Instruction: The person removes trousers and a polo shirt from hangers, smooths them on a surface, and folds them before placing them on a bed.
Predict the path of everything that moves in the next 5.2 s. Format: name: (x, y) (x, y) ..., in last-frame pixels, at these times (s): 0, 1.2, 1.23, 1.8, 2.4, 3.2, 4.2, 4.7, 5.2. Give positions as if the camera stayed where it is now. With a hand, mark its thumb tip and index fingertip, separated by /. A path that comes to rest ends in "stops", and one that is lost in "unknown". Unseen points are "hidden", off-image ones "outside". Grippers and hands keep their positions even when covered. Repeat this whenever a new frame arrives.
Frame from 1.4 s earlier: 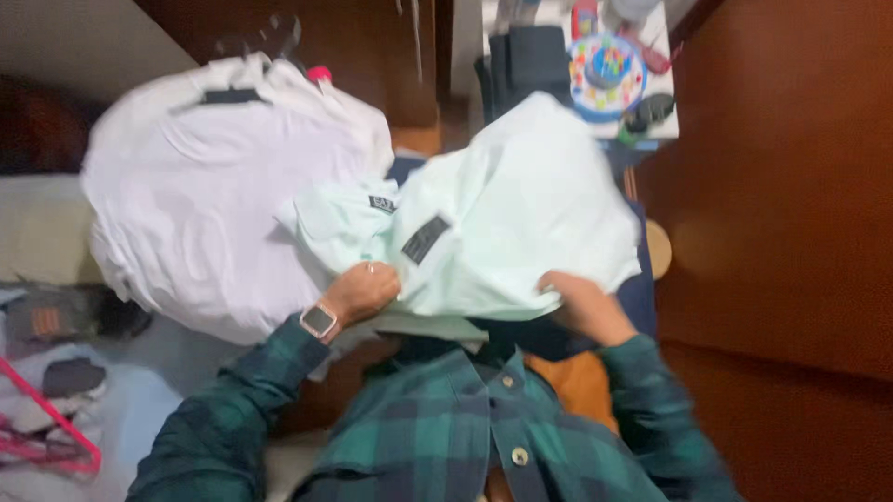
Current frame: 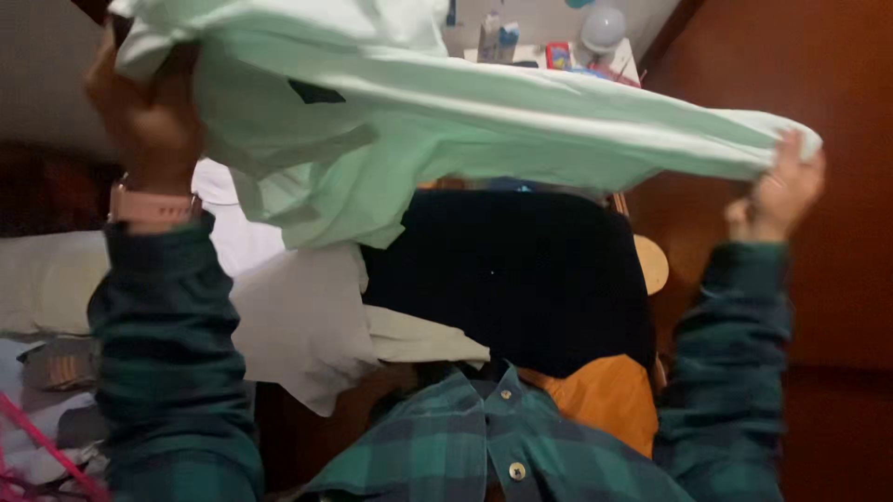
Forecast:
mint green polo shirt: (419, 119) (474, 272) (482, 275) (472, 266) (505, 249) (514, 258) (515, 269) stops
left hand: (202, 41)/(178, 42) (287, 318)/(271, 328) (293, 314)/(274, 316) (302, 300)/(304, 313) (357, 227)/(307, 192) (414, 281)/(405, 293) (443, 311)/(438, 311) stops
right hand: (790, 136)/(784, 136) (654, 309)/(662, 300) (633, 308)/(641, 299) (476, 365)/(476, 324) (511, 274)/(503, 275) (492, 288)/(492, 285) (454, 307)/(457, 304) stops

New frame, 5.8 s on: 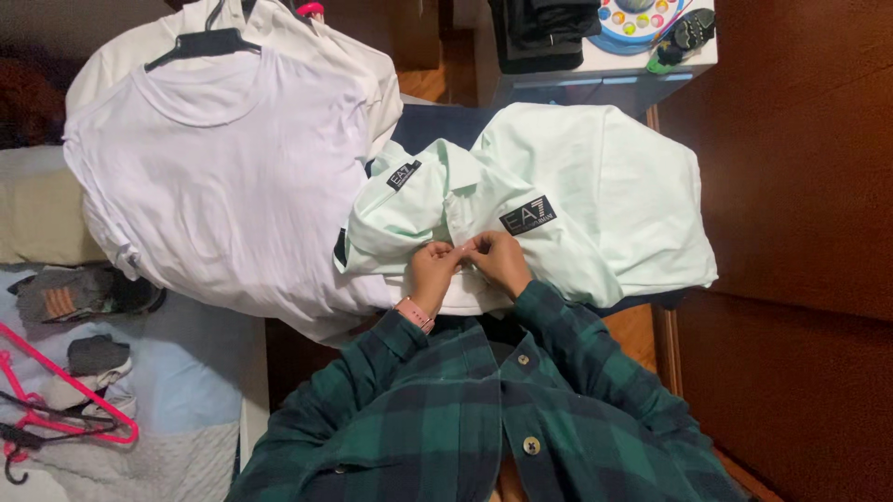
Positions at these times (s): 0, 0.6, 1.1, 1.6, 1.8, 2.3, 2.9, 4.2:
left hand: (465, 246)/(455, 250) (458, 248)/(449, 246) (457, 245)/(448, 245) (457, 244)/(455, 252) (456, 244)/(454, 249) (449, 248)/(450, 252) (432, 236)/(426, 244) (441, 235)/(440, 230)
right hand: (463, 254)/(466, 252) (461, 251)/(465, 251) (461, 252)/(464, 251) (460, 251)/(464, 249) (461, 250)/(464, 250) (459, 251)/(458, 247) (442, 239)/(456, 218) (449, 230)/(453, 232)

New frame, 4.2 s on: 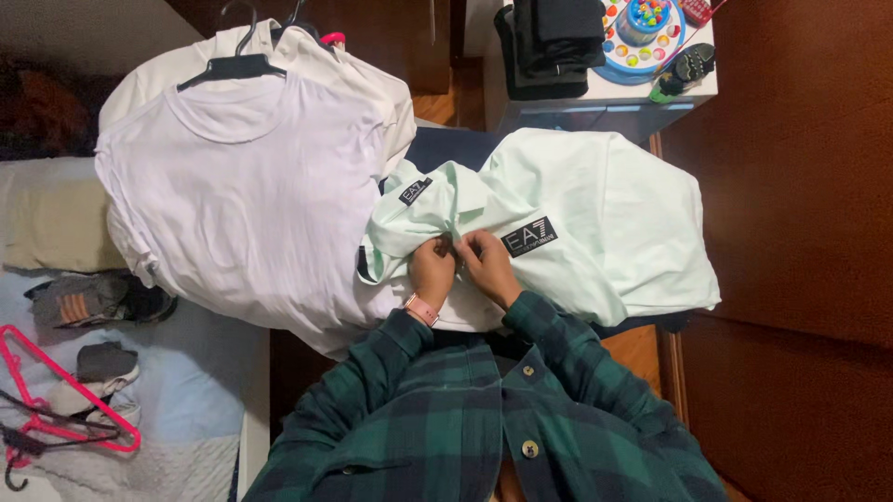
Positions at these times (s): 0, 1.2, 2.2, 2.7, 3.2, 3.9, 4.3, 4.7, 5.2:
mint green polo shirt: (547, 226) (543, 226) (543, 229) (542, 228) (547, 226) (539, 217) (530, 222) (510, 222) (491, 231)
left hand: (449, 250)/(449, 245) (446, 247)/(447, 246) (448, 243)/(444, 250) (442, 243)/(439, 251) (395, 250)/(360, 241) (400, 154)/(388, 129) (466, 166)/(439, 144) (399, 193)/(401, 179) (365, 320)/(329, 309)
right hand: (457, 245)/(461, 247) (453, 246)/(452, 245) (451, 248)/(454, 249) (448, 247)/(450, 243) (549, 257)/(562, 240) (566, 297)/(571, 277) (637, 276)/(660, 257) (667, 257)/(691, 254) (689, 301)/(700, 301)

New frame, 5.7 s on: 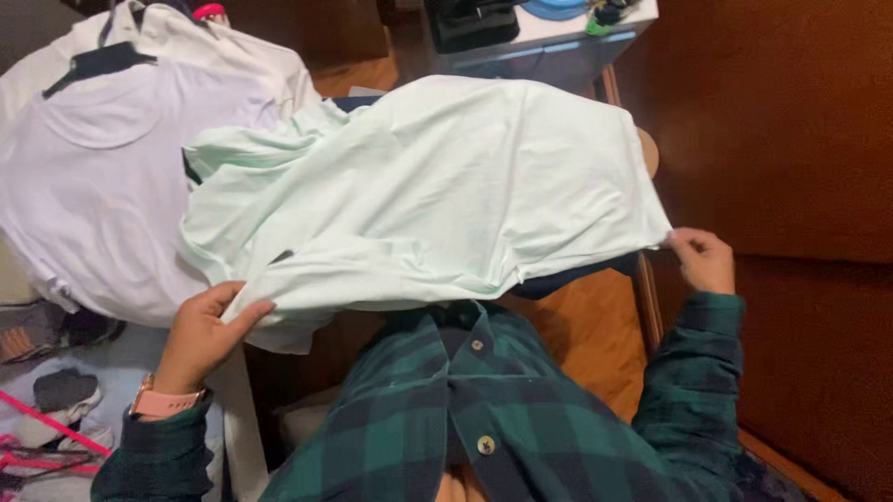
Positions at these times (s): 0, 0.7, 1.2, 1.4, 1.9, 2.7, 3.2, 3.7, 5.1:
mint green polo shirt: (433, 195) (440, 198) (442, 188) (446, 156) (432, 160) outside (417, 157) (428, 178) (440, 179)
left hand: (265, 301)/(263, 295) (246, 288)/(250, 276) (240, 268)/(245, 256) (191, 207)/(198, 189) (202, 210)/(216, 207) outside (153, 256)/(152, 245) (233, 269)/(221, 295) (291, 233)/(247, 214)
right hand: (672, 237)/(672, 242) (676, 221)/(689, 203) (686, 205)/(687, 191) (719, 121)/(717, 99) (640, 129)/(647, 119) outside (698, 163)/(701, 138) (650, 213)/(659, 202) (479, 180)/(501, 153)

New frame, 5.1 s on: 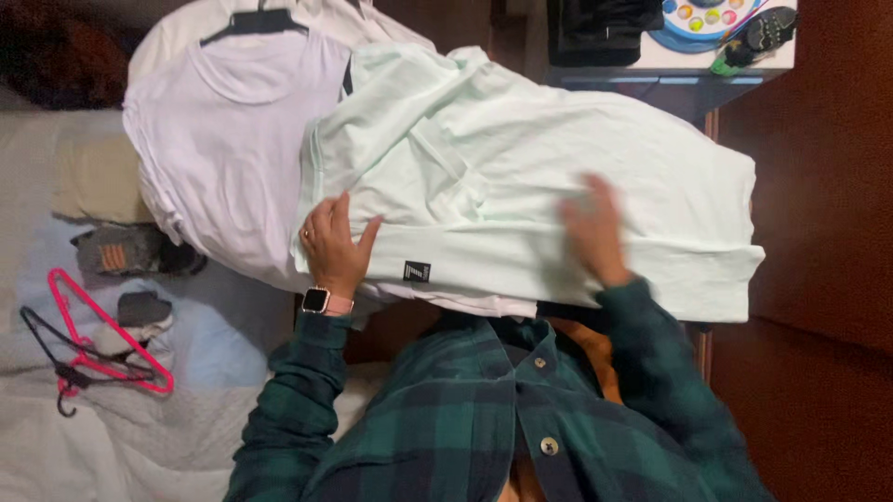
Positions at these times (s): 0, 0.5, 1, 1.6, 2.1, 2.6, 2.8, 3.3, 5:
mint green polo shirt: (523, 195) (531, 193) (527, 193) (524, 189) (528, 191) (528, 191) (516, 204) (523, 207) (538, 209)
left hand: (383, 221)/(347, 196) (384, 230)/(344, 211) (377, 231)/(345, 225) (333, 266)/(343, 238) (437, 251)/(414, 207) (354, 139)/(327, 110) (359, 98)/(335, 104) (340, 67)/(325, 76) (322, 144)/(312, 149)
right hand: (569, 207)/(598, 184) (403, 163)/(427, 127) (450, 184)/(450, 161) (464, 279)/(474, 260) (439, 246)/(444, 205) (653, 180)/(699, 164) (727, 156)/(744, 172) (732, 158)/(728, 177) unknown

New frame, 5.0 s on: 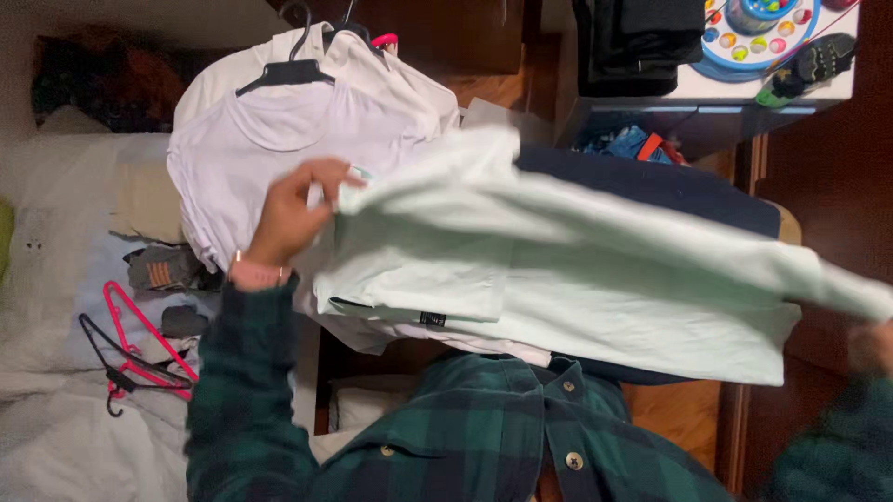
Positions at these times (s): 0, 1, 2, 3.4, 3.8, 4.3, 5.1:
mint green polo shirt: (558, 258) (573, 280) (570, 283) (553, 274) (539, 274) (539, 271) (562, 274)
left hand: (340, 198)/(329, 205) (372, 195)/(352, 204) (366, 181)/(356, 197) (351, 171)/(338, 180) (393, 233)/(367, 198) (402, 314)/(408, 304) (413, 312)/(425, 296)

